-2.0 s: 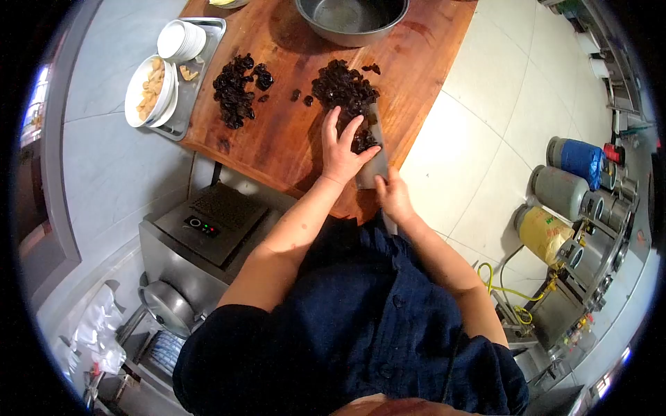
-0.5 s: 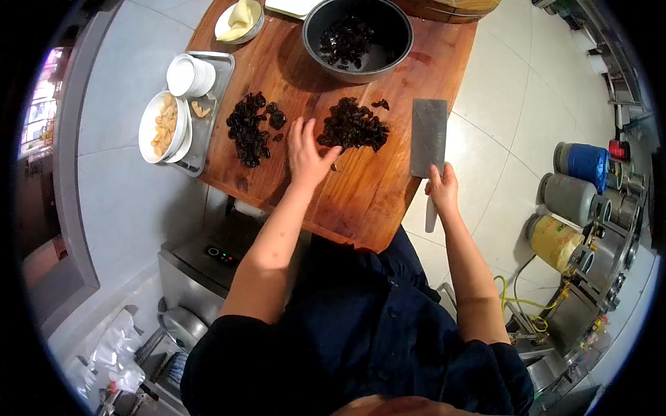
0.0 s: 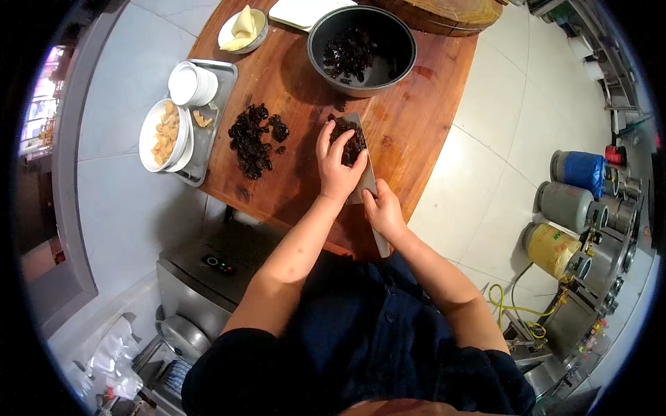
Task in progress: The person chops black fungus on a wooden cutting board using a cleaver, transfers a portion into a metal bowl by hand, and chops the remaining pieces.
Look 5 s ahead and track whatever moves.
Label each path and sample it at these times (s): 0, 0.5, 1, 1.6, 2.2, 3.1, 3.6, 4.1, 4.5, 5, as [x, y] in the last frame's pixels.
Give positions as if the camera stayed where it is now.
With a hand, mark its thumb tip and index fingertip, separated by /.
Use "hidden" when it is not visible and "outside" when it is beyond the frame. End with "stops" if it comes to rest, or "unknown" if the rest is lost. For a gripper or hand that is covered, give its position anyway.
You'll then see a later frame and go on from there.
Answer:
steel cleaver: [363, 177] [386, 121] [403, 175] [406, 171] [399, 166] [404, 169] [402, 205] [396, 208] [383, 215] [381, 220]
pile of chopped black fungus: [349, 140] [367, 30] [356, 54] [356, 54] [356, 54] [356, 54] hidden hidden hidden hidden
handful of black fungus: [255, 139] [255, 139] [255, 139] [255, 139] [302, 153] [315, 215] stops
left hand: [364, 153]/[352, 134] [372, 29]/[352, 6] [351, 112]/[343, 99] [358, 86]/[346, 63] [322, 149]/[312, 131] [356, 181]/[353, 168] [359, 210]/[350, 198] [359, 214]/[351, 206] [357, 214]/[353, 210] [354, 216]/[351, 212]
right hand: [363, 191]/[370, 187] [395, 146]/[397, 143] [409, 202]/[409, 197] [414, 199]/[418, 198] [412, 197]/[417, 195] [415, 198]/[421, 194] [423, 232]/[425, 225] [419, 235]/[420, 226] [411, 238]/[414, 236] [413, 241]/[414, 237]

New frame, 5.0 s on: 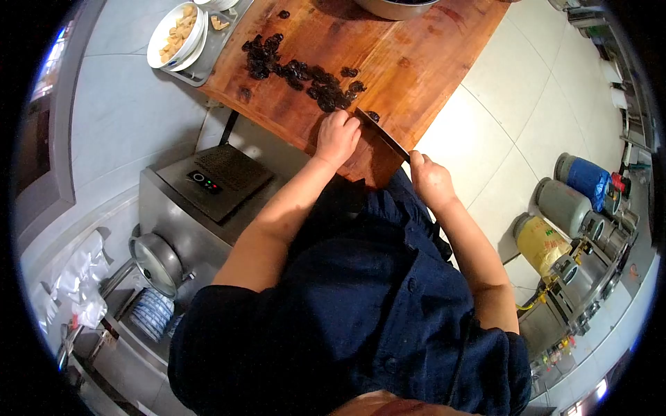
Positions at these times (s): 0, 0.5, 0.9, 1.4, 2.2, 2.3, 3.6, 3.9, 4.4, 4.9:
steel cleaver: [386, 137] [398, 129] [401, 126] [389, 139] [397, 129] [399, 127] [382, 126] [381, 147] [375, 146] [400, 122]
left hand: [358, 129]/[355, 124] [341, 107]/[342, 97] [369, 127]/[370, 121] [365, 132]/[363, 128] [327, 102]/[324, 100] [343, 115]/[339, 113] [359, 136]/[357, 128] [356, 138]/[350, 133] [324, 99]/[326, 86] [357, 123]/[358, 115]
right hand: [416, 167]/[418, 162] [420, 160]/[424, 159] [422, 158]/[426, 153] [418, 173]/[418, 163] [418, 161]/[423, 158] [419, 162]/[424, 158] [407, 162]/[410, 157] [411, 179]/[412, 174] [405, 174]/[406, 169] [419, 155]/[424, 154]

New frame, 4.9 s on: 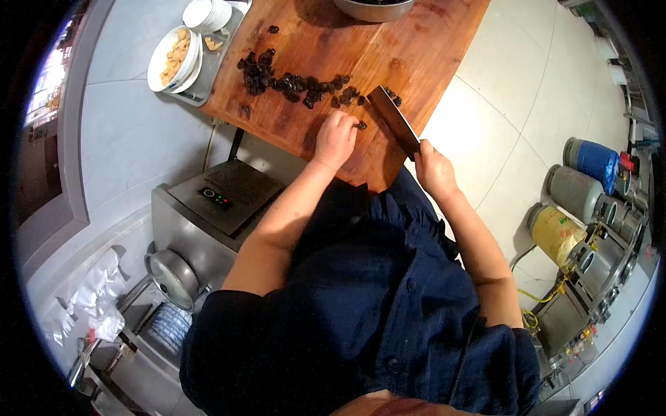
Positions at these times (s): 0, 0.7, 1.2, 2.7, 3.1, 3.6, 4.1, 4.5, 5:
steel cleaver: [395, 123] [386, 147] [375, 153] [385, 131] [387, 131] [393, 128] [378, 134] [366, 139] [391, 120]
left hand: [353, 128]/[353, 120] [348, 139]/[343, 132] [337, 135]/[332, 131] [355, 129]/[355, 126] [326, 86]/[325, 79] [361, 135]/[361, 129] [359, 136]/[356, 133] [312, 95]/[311, 88] [355, 123]/[355, 120]
right hand: [417, 154]/[422, 152] [414, 173]/[417, 166] [407, 177]/[410, 172] [413, 165]/[415, 161] [415, 164]/[418, 158] [417, 159]/[421, 155] [412, 165]/[411, 158] [396, 167]/[400, 163] [413, 151]/[419, 146]

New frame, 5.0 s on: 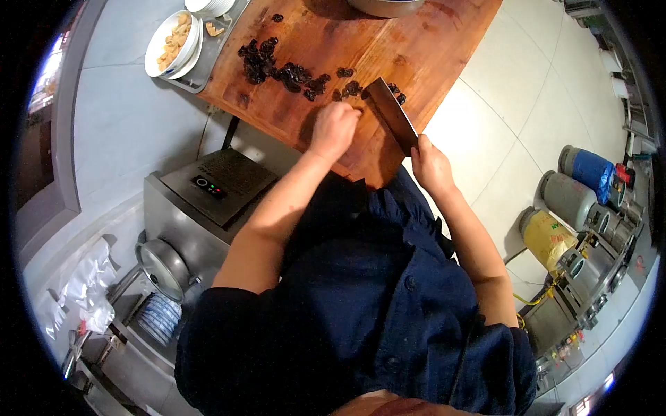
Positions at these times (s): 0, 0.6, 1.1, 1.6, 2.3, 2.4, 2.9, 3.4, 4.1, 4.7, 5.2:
steel cleaver: [393, 118] [380, 129] [374, 125] [390, 123] [366, 122] [386, 110] [364, 117] [383, 120] [375, 124] [366, 139] [366, 120]
left hand: [356, 118]/[357, 115] [359, 131]/[359, 125] [357, 130]/[355, 124] [323, 92]/[318, 86] [318, 89]/[321, 76] [339, 90]/[345, 79] [303, 73]/[302, 67] [352, 130]/[352, 120] [345, 133]/[347, 124] [318, 127]/[320, 120] [326, 118]/[325, 109]
right hand: [414, 150]/[420, 145] [411, 164]/[410, 154] [404, 159]/[406, 154] [415, 155]/[420, 153] [390, 157]/[396, 153] [404, 143]/[410, 139] [389, 147]/[396, 145] [406, 152]/[411, 149] [406, 157]/[405, 149] [396, 172]/[396, 165] [392, 159]/[391, 151]

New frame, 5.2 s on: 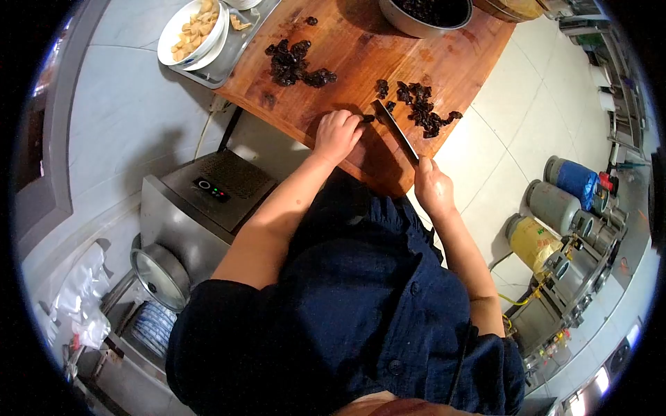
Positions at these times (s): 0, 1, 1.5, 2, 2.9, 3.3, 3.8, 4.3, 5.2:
steel cleaver: [399, 134] [386, 128] [511, 143] [499, 158] [510, 152] [521, 144] [474, 115] [406, 105] [403, 111]
handful of black fungus: [319, 78] [319, 78] [319, 78] [319, 78] [319, 78] [319, 78] [319, 78] [319, 78] [344, 102]
left hand: [358, 128]/[358, 119] [352, 119]/[353, 112] [478, 167]/[480, 162] [431, 140]/[428, 137] [453, 160]/[451, 159] [458, 165]/[457, 163] [370, 139]/[351, 117] [332, 131]/[325, 114] [338, 95]/[337, 92]
right hand: [421, 171]/[421, 164] [412, 165]/[414, 158] [511, 169]/[511, 164] [496, 171]/[497, 171] [505, 169]/[506, 167] [522, 171]/[522, 164] [476, 146]/[480, 127] [420, 150]/[417, 126] [426, 149]/[426, 135]

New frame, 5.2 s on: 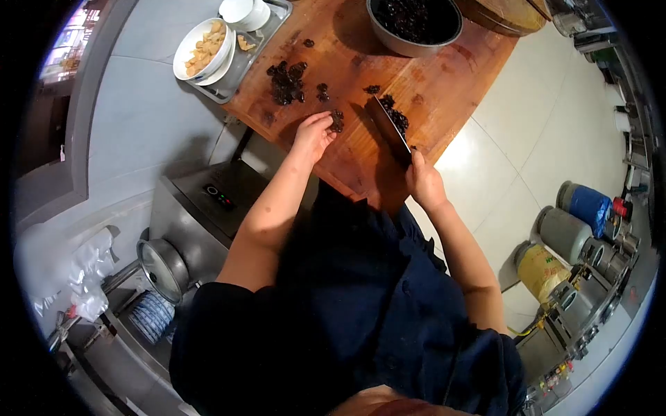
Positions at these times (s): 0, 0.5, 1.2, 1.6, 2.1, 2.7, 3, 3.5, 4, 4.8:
steel cleaver: [390, 131] [391, 135] [370, 154] [369, 162] [360, 161] [389, 145] [390, 141] [372, 131] [386, 153] [385, 155]
handful of black fungus: [335, 122] [355, 145] [355, 145] [361, 142] [361, 142] hidden hidden hidden hidden hidden
left hand: [329, 115]/[329, 112] [353, 158]/[354, 152] [354, 157]/[350, 152] [352, 163]/[346, 156] [316, 120]/[313, 106] [312, 46]/[315, 35] [329, 79]/[332, 75] [335, 121]/[332, 110] [350, 132]/[347, 126] [309, 101]/[306, 96]
right hand: [412, 169]/[412, 155] [412, 171]/[412, 156] [400, 184]/[399, 175] [401, 192]/[401, 185] [388, 187]/[390, 181] [398, 179]/[402, 169] [404, 177]/[407, 174] [392, 168]/[394, 157] [405, 190]/[406, 183] [403, 192]/[406, 188]

